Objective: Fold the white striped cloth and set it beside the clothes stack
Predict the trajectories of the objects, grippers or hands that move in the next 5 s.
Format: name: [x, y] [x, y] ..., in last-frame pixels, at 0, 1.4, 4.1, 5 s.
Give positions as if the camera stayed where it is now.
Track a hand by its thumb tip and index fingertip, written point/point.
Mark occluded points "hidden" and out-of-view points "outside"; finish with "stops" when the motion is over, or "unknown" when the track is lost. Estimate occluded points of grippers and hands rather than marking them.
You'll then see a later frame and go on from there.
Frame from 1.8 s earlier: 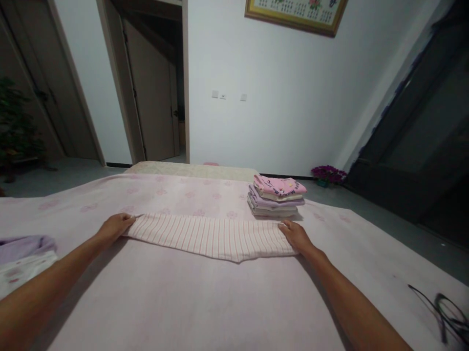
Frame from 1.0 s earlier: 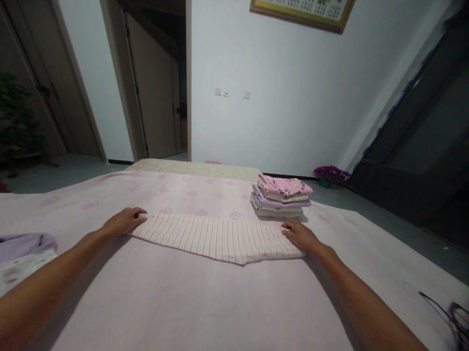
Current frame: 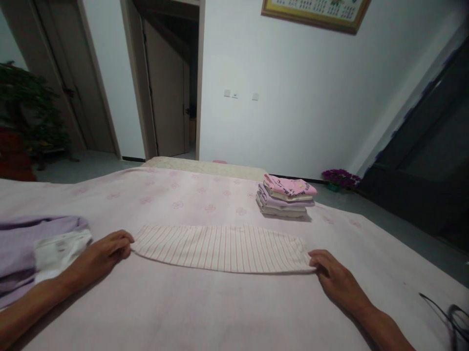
left hand: [126, 249]/[122, 256] [142, 223]/[138, 226] [139, 224]/[141, 217] [139, 229]/[133, 230]
right hand: [320, 271]/[312, 269] [300, 238]/[303, 239] [270, 250]/[269, 234] [268, 252]/[268, 236]

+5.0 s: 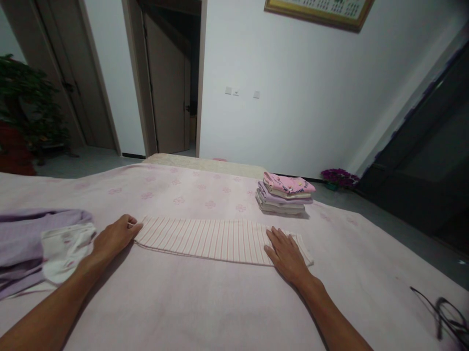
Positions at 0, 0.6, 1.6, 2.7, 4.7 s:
white striped cloth: [222, 240] [222, 240] [228, 241] [246, 238] [257, 243]
left hand: [142, 223]/[136, 225] [148, 226]/[141, 227] [196, 211]/[189, 214] [209, 219]/[213, 220] [230, 227]/[226, 233]
right hand: [267, 247]/[268, 232] [267, 247]/[269, 233] [238, 241]/[234, 235] [270, 225]/[265, 216] [297, 244]/[297, 246]

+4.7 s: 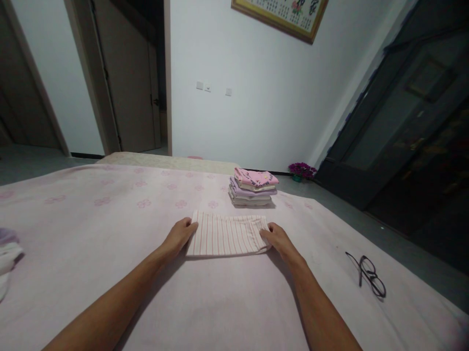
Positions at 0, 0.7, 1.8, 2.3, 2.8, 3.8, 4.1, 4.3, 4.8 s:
white striped cloth: [226, 235] [182, 240] [167, 242] [168, 240] [188, 239] [209, 231] [210, 231] [209, 234] [204, 235]
left hand: [199, 223]/[195, 230] [159, 230]/[163, 221] [138, 229]/[134, 226] unknown
right hand: [262, 231]/[263, 232] [212, 227]/[213, 215] [181, 250]/[185, 227] [181, 242]/[177, 234] [192, 232]/[189, 221] [225, 238]/[219, 227] [227, 238]/[224, 231] [228, 240]/[225, 234] [219, 235]/[223, 229]

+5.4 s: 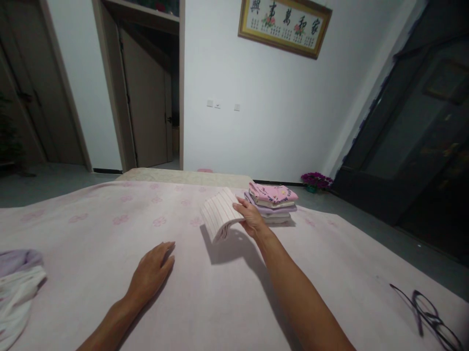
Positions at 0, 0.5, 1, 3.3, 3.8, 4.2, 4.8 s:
lavender shirt: [17, 259] [17, 259] [17, 259] outside [118, 312] [128, 308] [127, 307]
left hand: [171, 256]/[174, 244] [172, 257]/[177, 246] [171, 257]/[177, 246] outside [156, 302]/[168, 286] [138, 301]/[143, 283] [138, 299]/[141, 287]
right hand: [233, 204]/[233, 198] [234, 206]/[236, 201] [220, 215]/[222, 205] [230, 271]/[227, 256] [235, 268]/[227, 267] [224, 302]/[219, 272] [227, 289]/[218, 281]

